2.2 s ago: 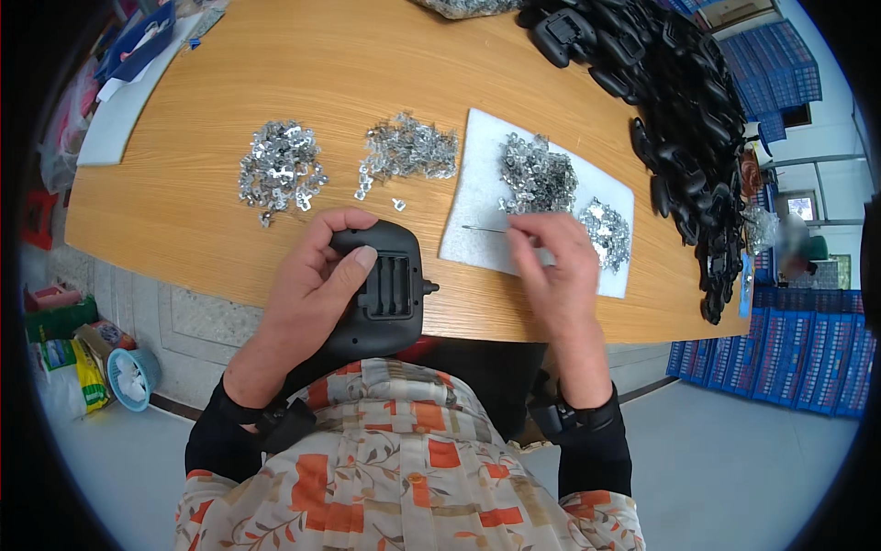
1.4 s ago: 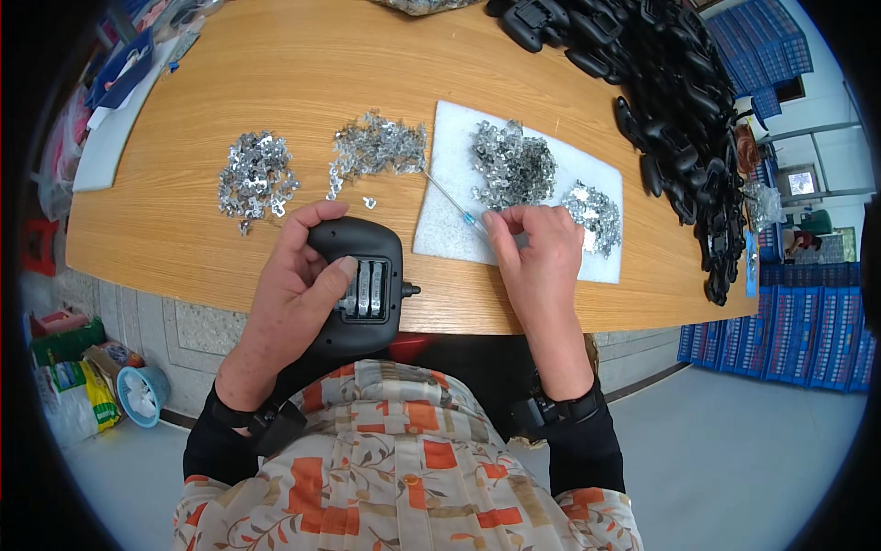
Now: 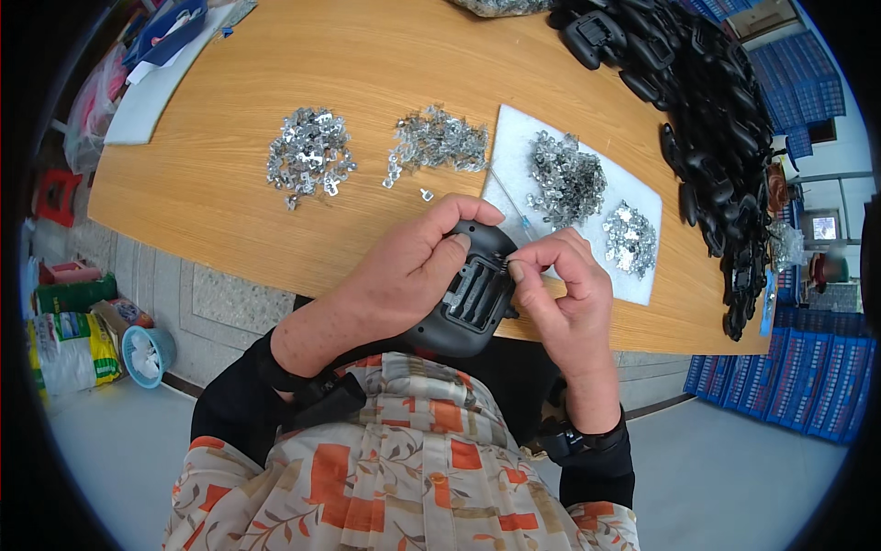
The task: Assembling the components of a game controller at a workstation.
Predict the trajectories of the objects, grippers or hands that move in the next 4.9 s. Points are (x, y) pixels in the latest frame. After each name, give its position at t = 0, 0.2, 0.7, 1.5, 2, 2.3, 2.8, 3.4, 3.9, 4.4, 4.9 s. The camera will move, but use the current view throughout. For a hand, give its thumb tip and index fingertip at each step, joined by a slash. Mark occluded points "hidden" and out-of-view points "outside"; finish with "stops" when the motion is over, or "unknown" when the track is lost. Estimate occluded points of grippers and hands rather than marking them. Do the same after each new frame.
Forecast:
black controller back shell: (465, 292) (462, 291) (460, 288) (472, 290) (470, 291) (471, 295) (480, 310) (442, 291) (420, 277) (553, 248) (432, 307)
metal battery spring contact: (507, 262) (495, 268) (484, 262) hidden hidden hidden hidden hidden hidden hidden hidden
left hand: (462, 243)/(492, 225) (461, 243)/(485, 222) (463, 258)/(477, 225) (472, 267)/(486, 217) (460, 273)/(476, 212) (461, 279)/(478, 220) (457, 277)/(476, 224) (470, 310)/(478, 277) (460, 288)/(478, 262) (485, 259)/(496, 211) (442, 287)/(451, 265)
right hand: (516, 270)/(523, 266) (504, 273)/(510, 271) (495, 276)/(501, 266) (516, 261)/(509, 247) (518, 267)/(509, 249) (514, 270)/(510, 251) (527, 268)/(515, 252) (476, 257)/(471, 249) (483, 259)/(476, 247) (590, 302)/(581, 270) (561, 236)/(560, 227)

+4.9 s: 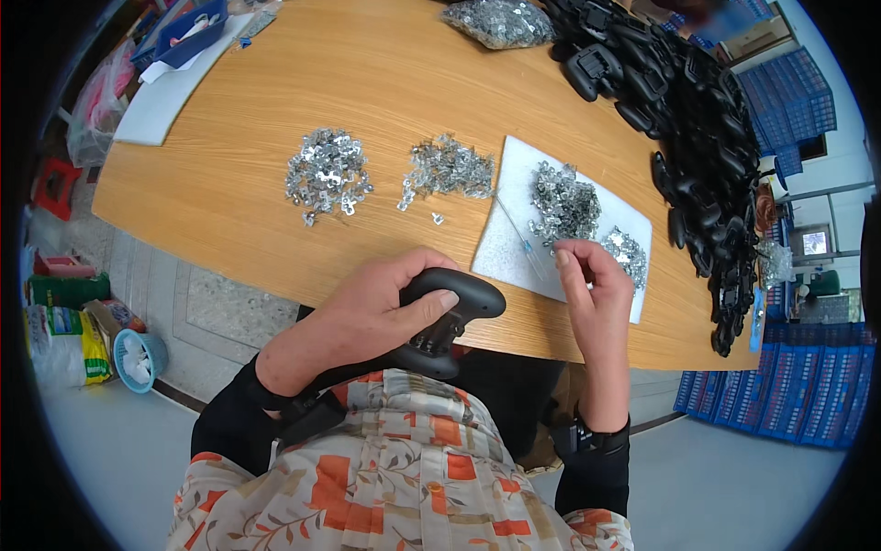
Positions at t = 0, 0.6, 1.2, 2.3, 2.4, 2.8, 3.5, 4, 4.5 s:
black controller back shell: (440, 322) (422, 311) (449, 306) (451, 303) (451, 304) (461, 308) (449, 294) (429, 291) (435, 281)
small metal battery contact: (436, 218) (445, 211) (489, 248) (472, 281) (474, 278) hidden hidden hidden hidden
left hand: (451, 303)/(458, 284) (439, 275)/(443, 264) (474, 258)/(470, 256) (459, 253)/(468, 247) (459, 254)/(470, 246) (466, 272)/(480, 240) (460, 281)/(479, 261) (464, 317)/(472, 273) (434, 244)/(491, 264)
right hand: (557, 259)/(557, 250) (457, 218)/(459, 211) (496, 263)/(495, 252) (483, 287)/(485, 280) (489, 288)/(490, 276) (504, 276)/(496, 264) (477, 274)/(470, 258) (466, 269)/(464, 276) (509, 286)/(500, 270)

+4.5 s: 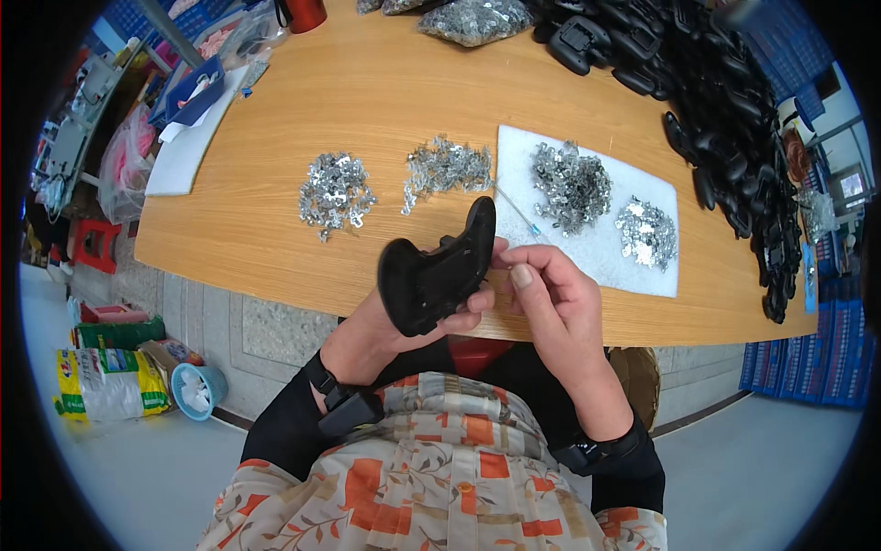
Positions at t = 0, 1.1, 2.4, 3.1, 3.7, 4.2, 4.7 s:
black controller back shell: (438, 275) (445, 283) (382, 253) (402, 311) (397, 293) (406, 284) (403, 288)
metal battery spring contact: hidden hidden hidden (403, 208) (403, 184) (413, 258) (405, 261)
left hand: (432, 240)/(493, 251) (480, 306)/(494, 242) (365, 236)/(357, 195) (401, 291)/(410, 284) (383, 272)/(402, 243) (380, 256)/(396, 227) (384, 256)/(399, 229)
right hand: (513, 270)/(503, 256) (480, 302)/(472, 263) (551, 249)/(547, 236) (411, 202)/(403, 192) (409, 187)/(412, 181) (429, 258)/(434, 252) (418, 260)/(418, 256)

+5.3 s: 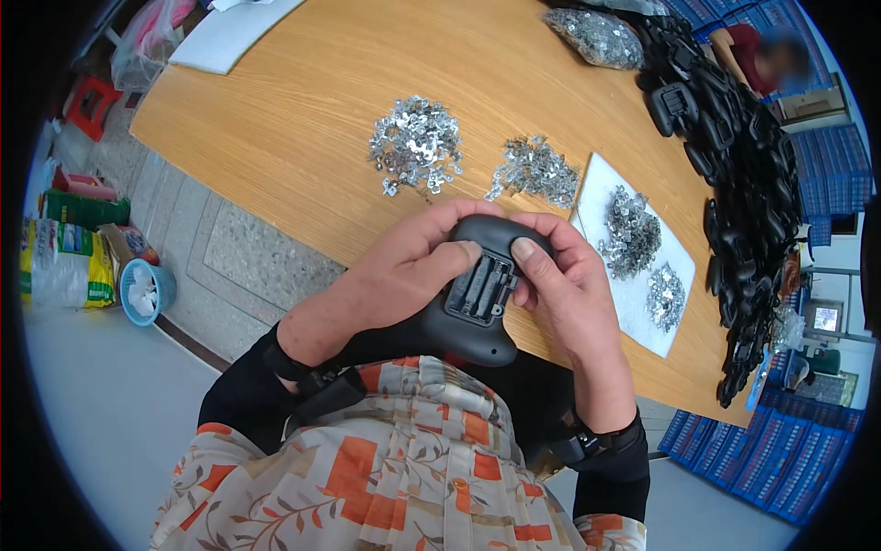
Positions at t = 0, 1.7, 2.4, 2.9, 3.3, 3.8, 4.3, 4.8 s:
black controller back shell: (478, 287) (512, 306) (486, 266) (484, 275) (504, 292) (544, 337) (605, 443) hidden
left hand: (470, 256)/(499, 218) (503, 277)/(527, 231) (516, 251)/(547, 267) (508, 252)/(538, 282) (535, 281)/(558, 305) (573, 314)/(603, 339) (618, 402)/(597, 408) (710, 305)/(733, 289)
right hand: (517, 243)/(514, 225) (540, 265)/(537, 250) (519, 262)/(533, 240) (531, 267)/(532, 259) (546, 290)/(550, 284) (619, 337)/(624, 313) (632, 442)/(623, 436) (647, 433)/(661, 434)

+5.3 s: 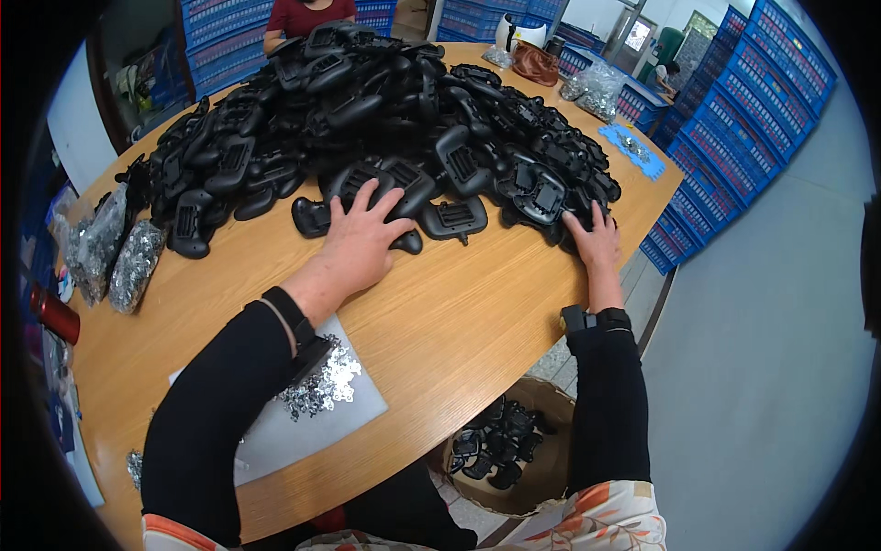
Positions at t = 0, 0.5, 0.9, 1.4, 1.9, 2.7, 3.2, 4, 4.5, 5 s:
black controller back shell: hidden hidden hidden hidden (283, 209) (246, 481) (229, 501) (258, 506) (262, 501) (259, 496)
black controller back shell: (352, 225) (295, 246) (233, 254) (211, 271) stops
black controller back shell: (581, 227) (502, 229) (453, 239) (359, 266) (366, 281) stops
left hand: (382, 253)/(409, 226) (293, 267)/(316, 239) (217, 251)/(228, 229) (336, 290)/(356, 235) (275, 221)/(281, 186) (194, 460)/(237, 450) (212, 497)/(217, 462) (247, 496)/(237, 465) (255, 493)/(257, 478) (253, 487)/(260, 474)
right hand: (566, 218)/(597, 203) (490, 226)/(519, 198) (442, 227)/(474, 194) (357, 260)/(368, 209) (403, 273)/(408, 229) (272, 473)/(267, 443) (307, 482)/(307, 469) (312, 406)/(325, 403) (316, 407)/(325, 404) (310, 421)/(314, 420)

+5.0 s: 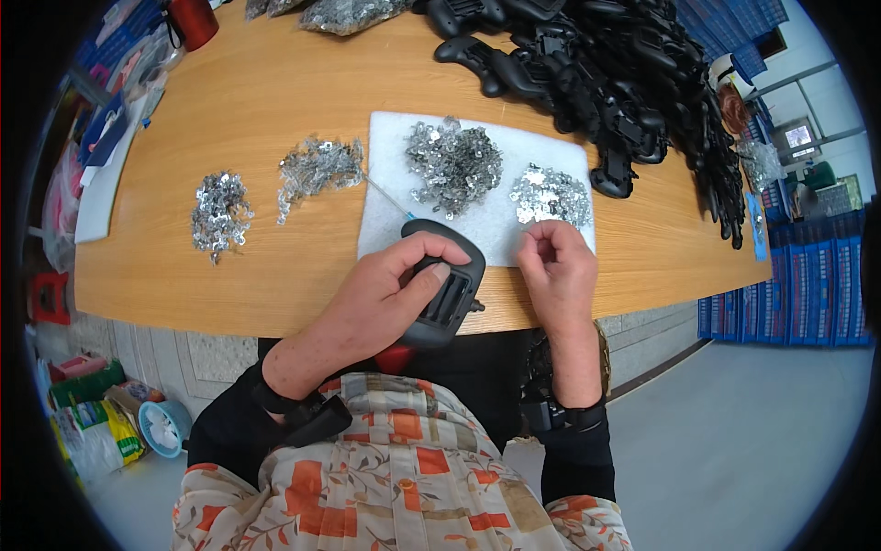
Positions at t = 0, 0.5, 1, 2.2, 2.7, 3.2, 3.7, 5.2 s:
black controller back shell: (440, 285) (469, 287) (469, 298) (452, 296) (447, 283) (447, 305) (437, 321) (368, 258)
flat metal battery contact: (526, 230) (500, 266) (500, 281) (486, 281) hidden hidden hidden hidden
left hand: (445, 272)/(461, 261) (485, 273)/(486, 278) (483, 279)/(486, 289) (439, 284)/(450, 211) (438, 264)/(444, 203) (428, 281)/(431, 211) (434, 290)/(444, 249) (414, 250)/(434, 211)
right hand: (527, 239)/(534, 241) (506, 280)/(513, 274) (501, 283)/(504, 269) (493, 289)/(499, 287) (498, 308)/(479, 261) (489, 281)/(473, 276) (472, 282)/(453, 267) (421, 259)/(409, 217)

